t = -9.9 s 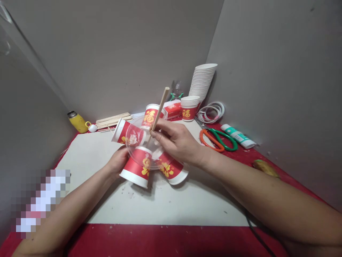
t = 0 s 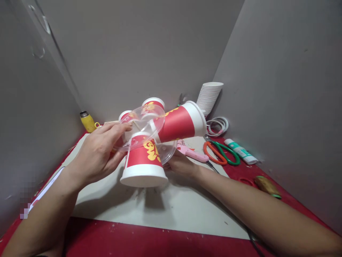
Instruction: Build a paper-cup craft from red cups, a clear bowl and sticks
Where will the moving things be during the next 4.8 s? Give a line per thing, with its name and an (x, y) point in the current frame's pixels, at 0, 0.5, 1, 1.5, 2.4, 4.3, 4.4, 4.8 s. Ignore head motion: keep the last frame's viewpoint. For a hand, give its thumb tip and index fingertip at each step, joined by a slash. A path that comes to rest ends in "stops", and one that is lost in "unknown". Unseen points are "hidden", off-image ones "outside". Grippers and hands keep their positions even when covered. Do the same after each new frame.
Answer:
red paper-cup wheel with clear lids and stick: (147, 134) (149, 135) (150, 135) (147, 136) (147, 138) (152, 142) stops
left hand: (126, 147)/(136, 128) (128, 150)/(142, 132) (129, 150)/(143, 132) (127, 147)/(140, 130) (129, 146)/(139, 131) (131, 157)/(147, 142) stops
right hand: (153, 156)/(167, 162) (154, 155)/(153, 156) unknown

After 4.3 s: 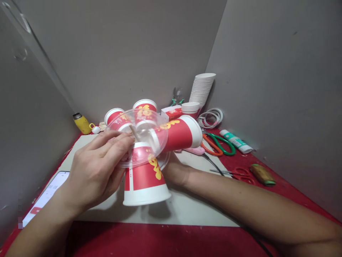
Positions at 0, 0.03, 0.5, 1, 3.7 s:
red paper-cup wheel with clear lids and stick: (143, 141) (143, 141) (143, 141) (142, 141) (128, 128)
left hand: (123, 158)/(137, 142) (123, 159)/(138, 142) (123, 158)/(139, 143) (123, 158)/(137, 142) (139, 148)/(137, 141)

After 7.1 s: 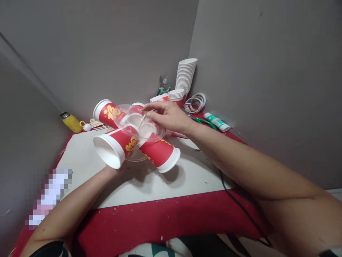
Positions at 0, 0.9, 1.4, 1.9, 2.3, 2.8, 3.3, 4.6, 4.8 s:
red paper-cup wheel with clear lids and stick: (137, 133) (136, 131) (117, 115) (106, 113) (106, 111) (108, 112) (104, 110) (125, 100) (125, 97)
right hand: (146, 114)/(141, 113) (149, 119)/(143, 120) (150, 115)/(143, 112) (135, 125)/(136, 121) (130, 123)/(132, 120) (132, 122)/(130, 120) (136, 123)/(136, 120) (129, 149)/(128, 141) (132, 147)/(129, 142)

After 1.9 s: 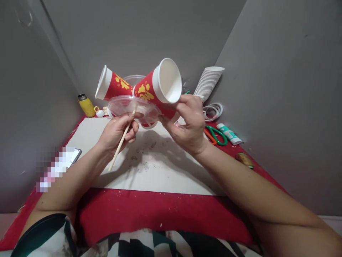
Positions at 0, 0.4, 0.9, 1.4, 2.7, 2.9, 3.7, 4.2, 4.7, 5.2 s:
red paper-cup wheel with clear lids and stick: (137, 98) (137, 95) (138, 97) (134, 95) (157, 90) (159, 86) (140, 87) (139, 86) (131, 95) (142, 104)
left hand: (136, 116)/(142, 117) (142, 121)/(146, 115) (146, 122)/(147, 118) (143, 119)/(144, 117) (138, 120)/(137, 122) (133, 117)/(125, 109) (127, 112)/(122, 119) (124, 110)/(119, 115) (123, 112)/(114, 117) (138, 125)/(136, 128)
right hand: (162, 114)/(163, 111) (157, 112)/(157, 110) (159, 112)/(155, 110) (163, 113)/(162, 111) (152, 136)/(149, 130) (158, 134)/(152, 130) (144, 135)/(144, 135) (142, 134)/(139, 131) (133, 127)/(135, 127) (141, 131)/(144, 135)

